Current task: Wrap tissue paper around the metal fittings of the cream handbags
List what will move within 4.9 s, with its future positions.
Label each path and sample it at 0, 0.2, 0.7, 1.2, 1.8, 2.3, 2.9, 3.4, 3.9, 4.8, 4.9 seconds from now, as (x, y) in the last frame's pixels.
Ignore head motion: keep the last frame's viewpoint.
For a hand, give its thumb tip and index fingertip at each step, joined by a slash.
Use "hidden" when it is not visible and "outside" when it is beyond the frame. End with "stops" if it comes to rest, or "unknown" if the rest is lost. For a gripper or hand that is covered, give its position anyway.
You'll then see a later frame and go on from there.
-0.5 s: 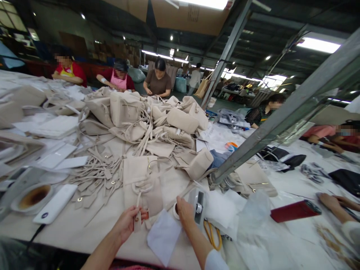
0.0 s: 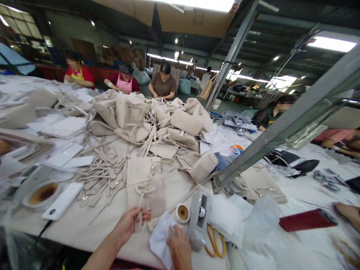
white tissue paper sheet: (162, 238) (162, 237) (161, 239) (159, 242) (163, 243) (164, 234) (158, 220) (143, 218) (139, 218) (138, 215) (137, 215)
left hand: (143, 210)/(144, 209) (143, 210)/(144, 210) (150, 212)/(150, 214) (161, 219)/(160, 222) (162, 217)/(160, 221) (160, 218)/(158, 221) (147, 201)/(144, 208) (141, 208)/(140, 213) (141, 210)/(140, 214) (137, 215)/(138, 210) (136, 219)/(138, 210)
right hand: (173, 241)/(169, 229) (173, 240)/(169, 234) (174, 236)/(169, 232) (172, 236)/(165, 234) (173, 233)/(171, 220) (178, 216)/(177, 218) (157, 208)/(156, 205) (139, 203)/(143, 202) (146, 208)/(142, 209) (140, 210)/(143, 204) (140, 209)/(141, 205)

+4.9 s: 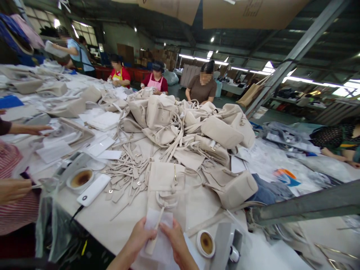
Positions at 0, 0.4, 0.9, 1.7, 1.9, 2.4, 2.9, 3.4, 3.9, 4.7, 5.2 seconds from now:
white tissue paper sheet: (159, 234) (160, 235) (165, 234) (173, 233) (169, 230) (165, 231) (159, 231) (157, 227) (158, 223) (157, 234) (158, 232)
left hand: (155, 233)/(157, 222) (155, 227)/(154, 231) (167, 223)/(160, 226) (170, 222)/(166, 225) (170, 222)/(163, 227) (168, 215)/(165, 217) (163, 219)/(160, 221) (156, 215)/(154, 216) (161, 218)/(160, 219) (164, 219)/(163, 220) (165, 218)/(164, 219)
right hand: (160, 223)/(161, 216) (160, 219)/(162, 214) (163, 218)/(165, 215) (172, 243)/(168, 240) (167, 243)/(165, 239) unknown

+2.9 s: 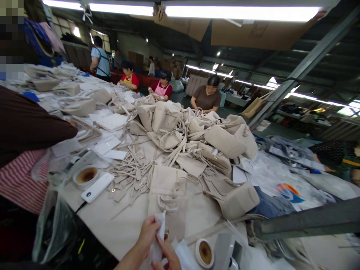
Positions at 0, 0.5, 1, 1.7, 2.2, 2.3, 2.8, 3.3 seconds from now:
white tissue paper sheet: (159, 234) (158, 229) (159, 225) (157, 236) (158, 235) (159, 233) (161, 224) (161, 218)
piece of clear tape: hidden hidden hidden hidden hidden outside (170, 231) (162, 217)
left hand: (164, 222)/(161, 223) (157, 217)/(155, 218) (162, 220)/(161, 222) (165, 222)/(164, 223) (166, 221)/(164, 222) (166, 220)/(165, 221) (163, 220)/(163, 222) (161, 221)/(162, 222)
right hand: (158, 250)/(160, 231) (160, 216)/(159, 222) (161, 217)/(161, 223) outside outside outside (174, 233)/(171, 242) (163, 222)/(163, 227)

